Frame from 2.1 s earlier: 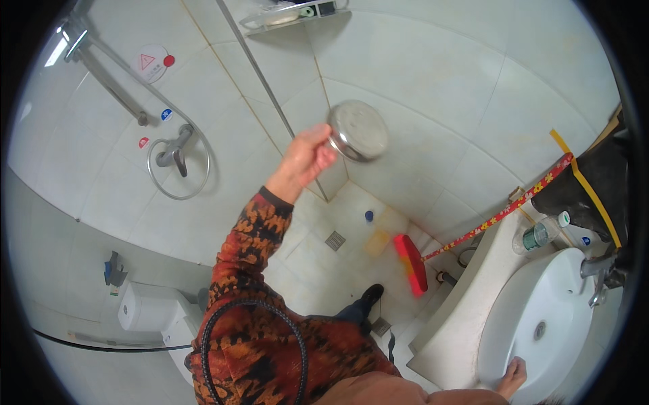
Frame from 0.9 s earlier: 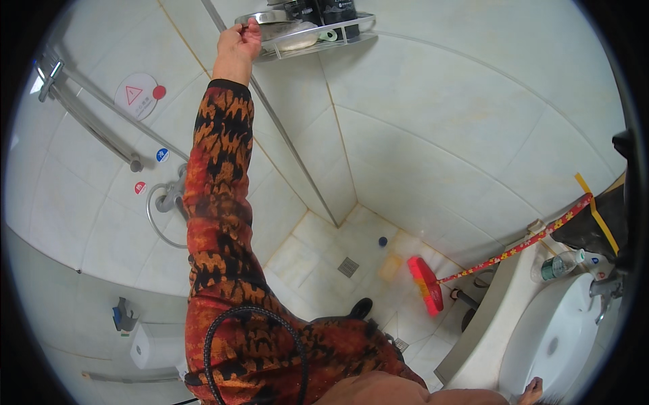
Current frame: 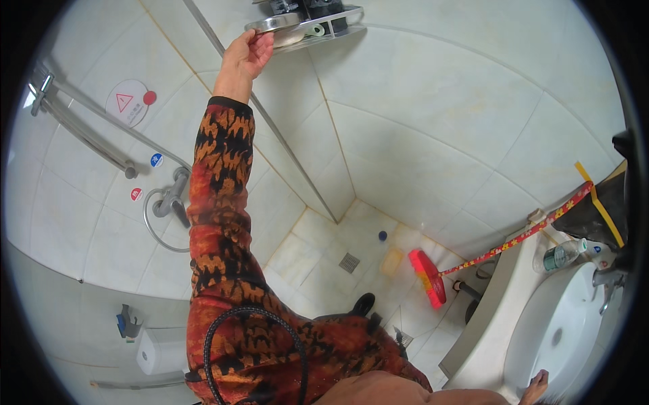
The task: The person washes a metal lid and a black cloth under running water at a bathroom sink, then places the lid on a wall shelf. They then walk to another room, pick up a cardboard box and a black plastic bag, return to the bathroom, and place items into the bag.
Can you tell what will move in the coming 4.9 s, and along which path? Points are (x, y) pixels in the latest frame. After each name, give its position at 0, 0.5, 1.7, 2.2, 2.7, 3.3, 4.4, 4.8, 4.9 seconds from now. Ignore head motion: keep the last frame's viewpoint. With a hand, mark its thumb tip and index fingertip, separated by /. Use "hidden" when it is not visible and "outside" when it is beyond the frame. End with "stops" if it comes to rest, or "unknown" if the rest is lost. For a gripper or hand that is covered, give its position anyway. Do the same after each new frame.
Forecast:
round metal lid: (273, 22) (280, 18) (330, 7) (328, 7) (324, 10) hidden hidden hidden hidden
left hand: (250, 31)/(259, 32) (250, 26)/(260, 28) outside outside outside outside/(296, 6) (360, 173)/(360, 173) (393, 240)/(393, 239) (405, 248)/(405, 246)
right hand: (540, 372)/(540, 371) (539, 373)/(540, 370) (542, 375)/(540, 376) (542, 376)/(540, 377) (541, 377)/(540, 378) (542, 379)/(541, 378) (545, 388)/(543, 387) (550, 377)/(542, 382) (552, 374)/(544, 378)

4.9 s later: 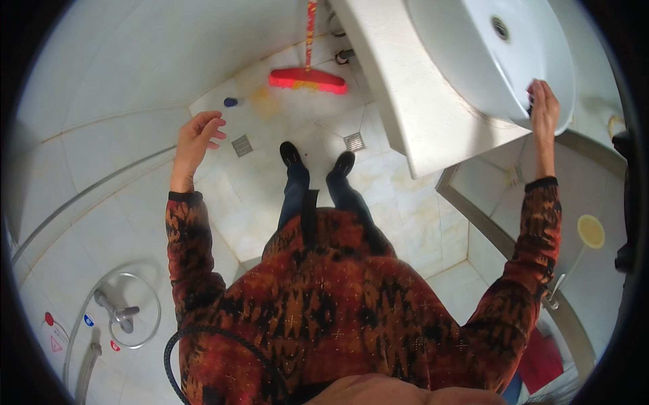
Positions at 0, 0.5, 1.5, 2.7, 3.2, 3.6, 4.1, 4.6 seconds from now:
black cloth with white lettering: (531, 103) (514, 54) (500, 38) (513, 84) (539, 103) (588, 111) hidden (600, 72)
left hand: (214, 120)/(219, 116) (399, 33)/(400, 24) (503, 5)/(502, 18) (503, 65)/(504, 62) (548, 82)/(542, 79) (547, 56)/(544, 58) (559, 38)/(558, 44) (568, 41)/(570, 50)
right hand: (535, 79)/(529, 89) (531, 67)/(531, 31) (523, 49)/(517, 33) (535, 94)/(538, 86) (561, 102)/(555, 106) (607, 121)/(602, 118) unknown

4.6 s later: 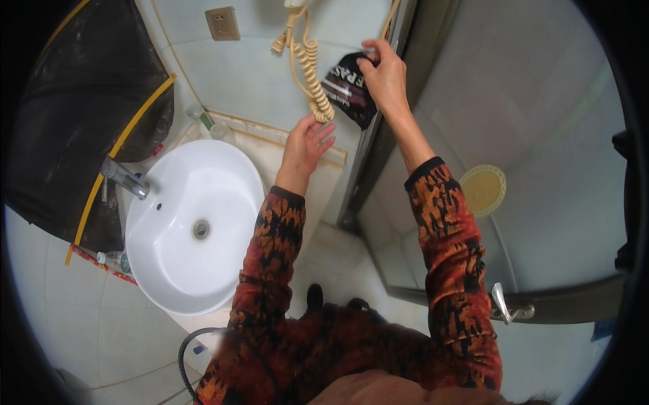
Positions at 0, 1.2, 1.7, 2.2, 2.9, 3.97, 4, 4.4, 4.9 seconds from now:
black cloth with white lettering: (351, 88) (358, 109) (351, 109) (351, 109) (351, 109) hidden hidden hidden hidden
frosted glass door with yellow oval: (482, 190) (482, 190) (482, 190) (482, 190) (474, 192) (394, 150) (390, 149) (361, 160) (357, 181)
left hand: (311, 114)/(320, 114) (318, 140)/(327, 138) (329, 161)/(352, 161) (377, 239)/(385, 240) (402, 303)/(401, 299) (337, 314)/(323, 311) (333, 316)/(319, 312) (318, 328)/(303, 321) (376, 296)/(370, 298)
right hand: (360, 59)/(366, 44) (369, 113)/(367, 105) (424, 176)/(400, 170) (405, 288)/(395, 285) (461, 304)/(468, 291) (432, 315)/(427, 313) (434, 314)/(429, 312) (446, 302)/(441, 302) (452, 245)/(447, 246)

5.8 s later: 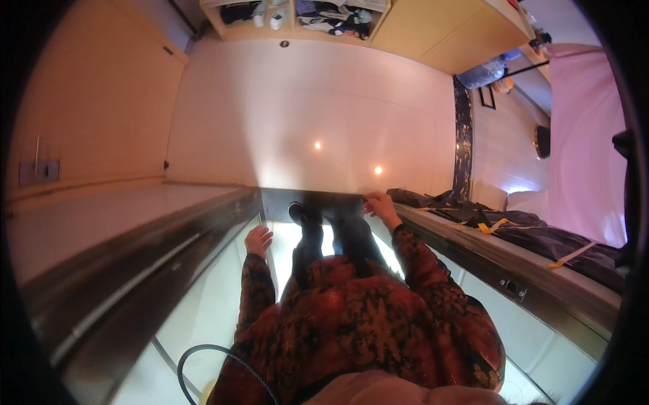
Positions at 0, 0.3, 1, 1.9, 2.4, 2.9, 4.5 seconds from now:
left hand: (259, 227)/(262, 225) (251, 200)/(254, 201) (222, 153)/(226, 156) (216, 66)/(217, 73) (232, 40)/(231, 44) (217, 45)/(216, 47) (217, 18)/(220, 19)
right hand: (369, 198)/(365, 198) (372, 182)/(367, 182) (330, 99)/(327, 102) (297, 52)/(295, 52) (293, 63)/(291, 66) (250, 67)/(249, 69) (243, 76)/(240, 77)

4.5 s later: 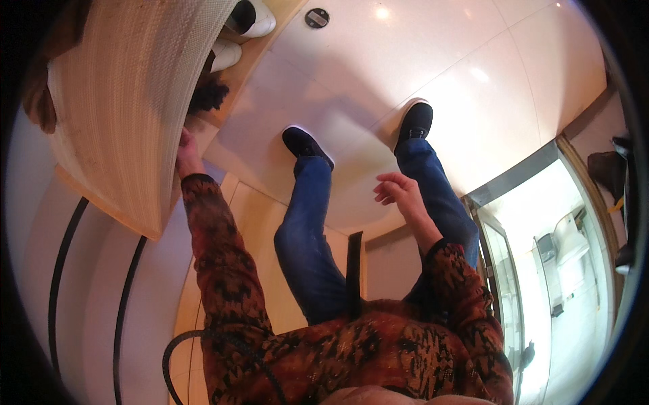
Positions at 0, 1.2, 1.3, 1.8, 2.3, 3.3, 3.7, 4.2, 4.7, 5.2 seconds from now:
open cardboard box: (200, 135) (211, 160) (213, 154) (249, 151) (306, 166) (566, 177) (562, 205) (581, 233) (574, 243) (595, 229)
black plastic bag: (208, 96) (251, 115) (252, 111) (293, 122) (377, 161) (522, 221) (528, 243) (540, 250) (538, 271) (548, 265)
left hand: (163, 140)/(163, 129) (236, 187)/(240, 178) (239, 179)/(243, 171) (263, 190)/(269, 185) (302, 216)/(306, 207) (555, 199)/(542, 194) (577, 203)/(563, 185) (586, 243)/(575, 230) (579, 251)/(571, 240) (598, 236)/(591, 229)
right hand: (387, 182)/(377, 179) (282, 155)/(292, 133) (275, 152)/(285, 131) (315, 156)/(311, 150) (393, 194)/(391, 174) (541, 265)/(551, 253) (547, 281)/(556, 275) (543, 288)/(549, 285) (536, 301)/(538, 299) (549, 289)/(549, 289)

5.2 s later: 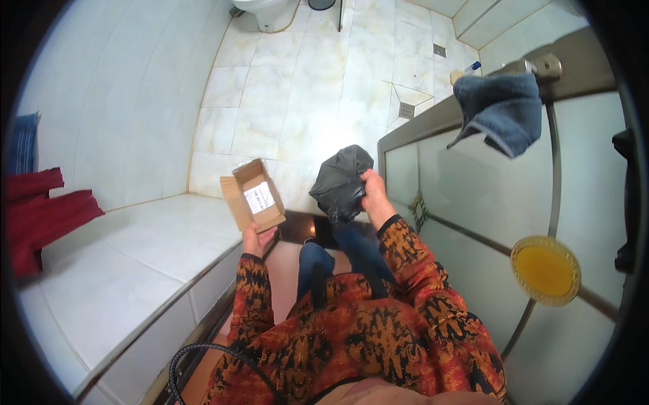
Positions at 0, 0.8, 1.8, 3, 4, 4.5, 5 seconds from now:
open cardboard box: (255, 197) (243, 116) (326, 12) outside (413, 17) stops
black plastic bag: (342, 183) (327, 104) (378, 42) (418, 36) (416, 26) stops
left hand: (256, 223)/(265, 218) (241, 146)/(249, 145) (307, 25)/(307, 29) (384, 2)/(382, 8) (399, 17)/(398, 23) (401, 19)/(400, 24) (402, 13)/(393, 20)
right hand: (361, 174)/(362, 170) (349, 94)/(348, 96) (392, 43)/(394, 47) (435, 46)/(428, 47) (415, 22)/(409, 24) (414, 24)/(409, 25) (418, 29)/(413, 30)

